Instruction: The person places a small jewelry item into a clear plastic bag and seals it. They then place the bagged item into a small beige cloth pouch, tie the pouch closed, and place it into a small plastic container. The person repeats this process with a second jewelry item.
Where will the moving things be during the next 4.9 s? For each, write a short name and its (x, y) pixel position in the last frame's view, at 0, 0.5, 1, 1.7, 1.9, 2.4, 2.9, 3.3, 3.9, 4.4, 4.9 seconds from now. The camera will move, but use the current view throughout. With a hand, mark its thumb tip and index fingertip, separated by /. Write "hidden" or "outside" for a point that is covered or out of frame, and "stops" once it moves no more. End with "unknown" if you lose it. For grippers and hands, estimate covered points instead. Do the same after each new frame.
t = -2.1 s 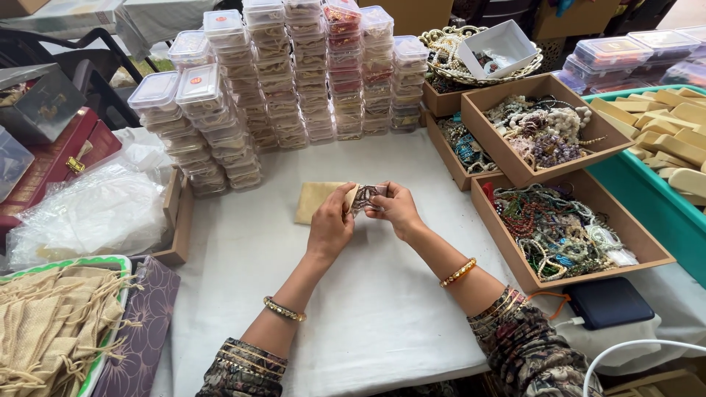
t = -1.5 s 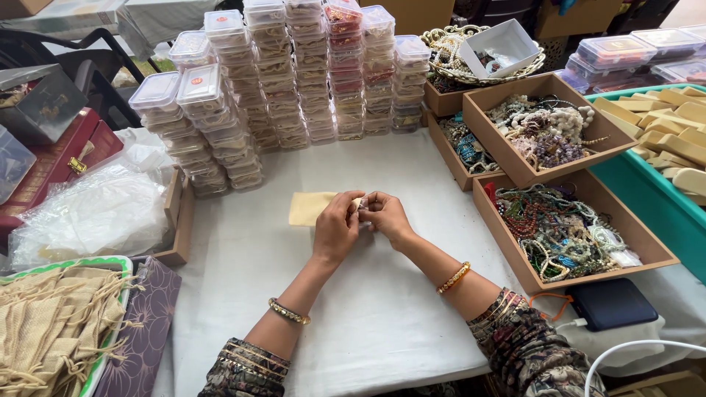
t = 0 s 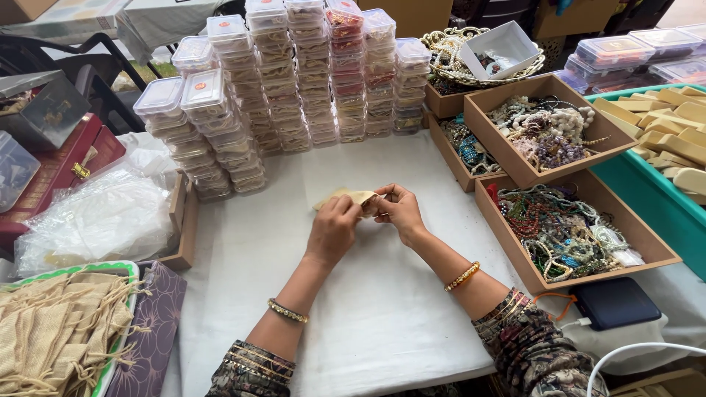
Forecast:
beige cloth drawstring pouch: (344, 198) (340, 196) (337, 198) (355, 221) (358, 220) (351, 211) (358, 217) (349, 214) (346, 219) (346, 213) (347, 207)
left hand: (356, 215)/(356, 213) (348, 214)/(349, 214) (351, 224)/(351, 225) (363, 238)/(361, 219) (352, 230)/(349, 226) (346, 230)/(346, 227) (342, 229)/(346, 226) (348, 237)/(338, 223) (338, 229)/(328, 193) (348, 225)/(335, 209) (349, 221)/(344, 202)
right hand: (375, 194)/(377, 195) (366, 219)/(358, 210) (361, 222)/(360, 222) (362, 223)/(362, 217) (357, 227)/(358, 220) (361, 228)/(354, 216) (388, 202)/(371, 190) (362, 225)/(357, 218) (352, 222)/(360, 204) (354, 226)/(361, 184) (356, 209)/(358, 203)

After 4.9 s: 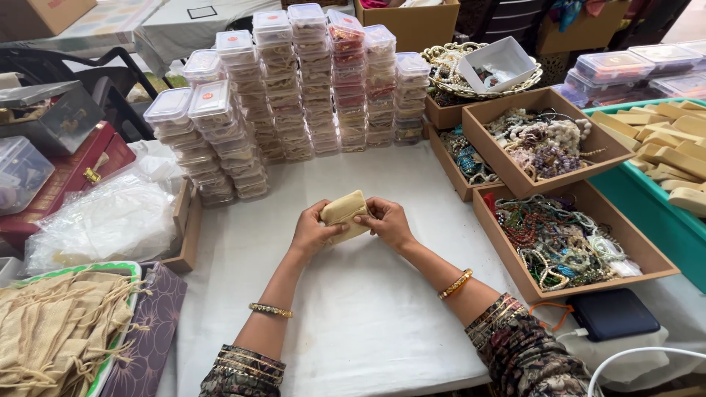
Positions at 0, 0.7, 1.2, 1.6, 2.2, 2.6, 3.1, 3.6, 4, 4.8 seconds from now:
beige cloth drawstring pouch: (346, 215) (350, 224) (354, 228) (295, 202) outside (259, 369) (332, 268) (328, 281) (369, 223) (341, 235)
small clear hinged plastic container: hidden hidden hidden hidden outside outside outside outside (270, 211) (344, 220)
left hand: (348, 229)/(343, 210) (354, 233)/(352, 200) (350, 243)/(363, 220) (299, 216)/(298, 193) outside outside/(159, 386) outside outside (277, 227)/(288, 172) (332, 248)/(336, 206)
right hand: (355, 217)/(357, 211) (359, 207)/(362, 196) (369, 202)/(373, 209) (352, 221)/(355, 198) (325, 258)/(318, 245) (255, 351)/(233, 334) (331, 252)/(324, 236) (327, 265)/(322, 248) (371, 214)/(375, 198) (356, 228)/(362, 225)

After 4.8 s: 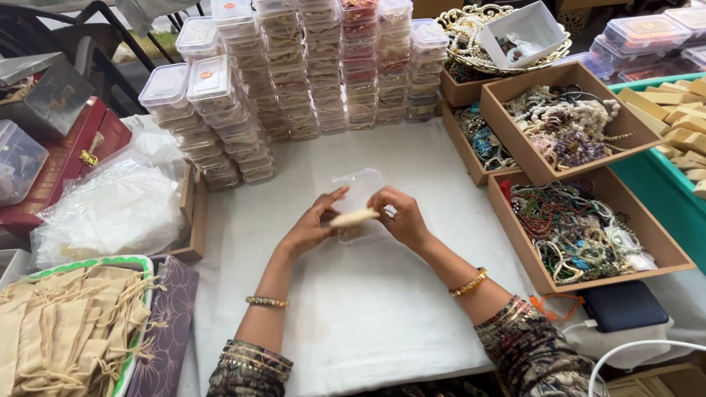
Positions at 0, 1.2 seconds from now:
left hand: (344, 232)/(348, 187) (349, 232)/(354, 229)
right hand: (370, 212)/(378, 210) (379, 227)/(379, 226)

